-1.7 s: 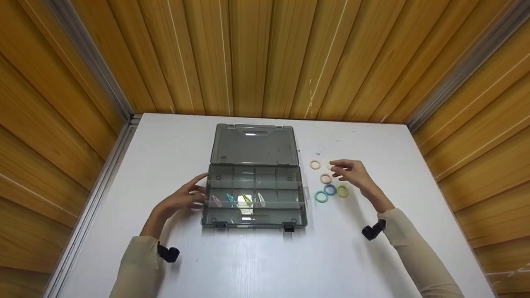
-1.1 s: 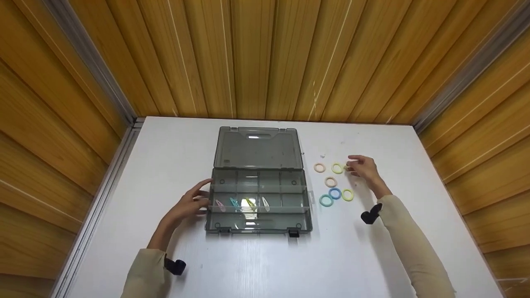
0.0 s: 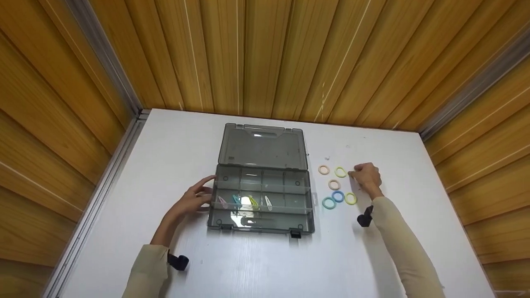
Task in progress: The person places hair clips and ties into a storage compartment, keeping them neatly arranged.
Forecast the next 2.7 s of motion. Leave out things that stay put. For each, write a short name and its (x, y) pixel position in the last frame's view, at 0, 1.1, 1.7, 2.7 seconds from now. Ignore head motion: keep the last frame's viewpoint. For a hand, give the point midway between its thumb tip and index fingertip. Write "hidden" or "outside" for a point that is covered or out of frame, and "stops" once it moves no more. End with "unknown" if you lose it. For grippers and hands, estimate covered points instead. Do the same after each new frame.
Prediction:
light green hair clip: hidden (363, 187) (350, 183) (298, 186)
right hand: (358, 173) (370, 190) (356, 184) (303, 188)

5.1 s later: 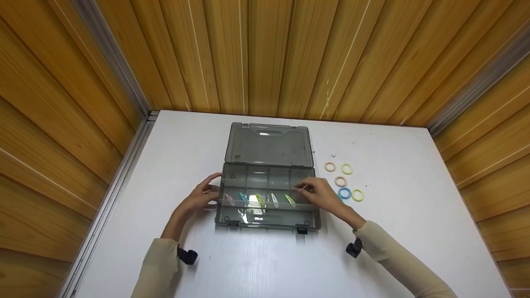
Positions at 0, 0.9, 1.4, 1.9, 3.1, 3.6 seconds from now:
yellow hair tie: (358, 195) (358, 195) (358, 198) (357, 194) (330, 178) (314, 168)
right hand: (302, 192) (362, 189) (363, 195) (366, 191) (338, 175) (323, 166)

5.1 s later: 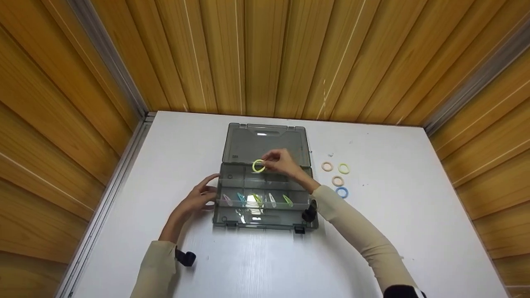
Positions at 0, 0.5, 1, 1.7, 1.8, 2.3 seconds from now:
yellow hair tie: (258, 166) (242, 172) (231, 177) stops
right hand: (267, 166) (250, 172) (240, 176) (238, 177) (240, 177) (267, 169)

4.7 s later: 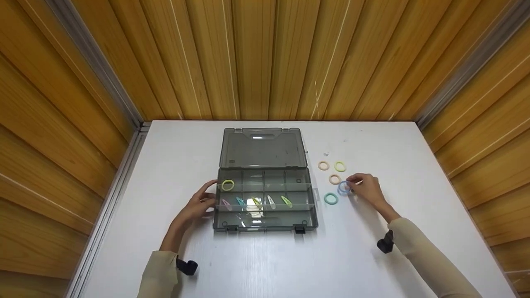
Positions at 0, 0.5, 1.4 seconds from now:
blue hair tie: (344, 186) (330, 176) (289, 170)
right hand: (352, 184) (338, 174) (297, 168)

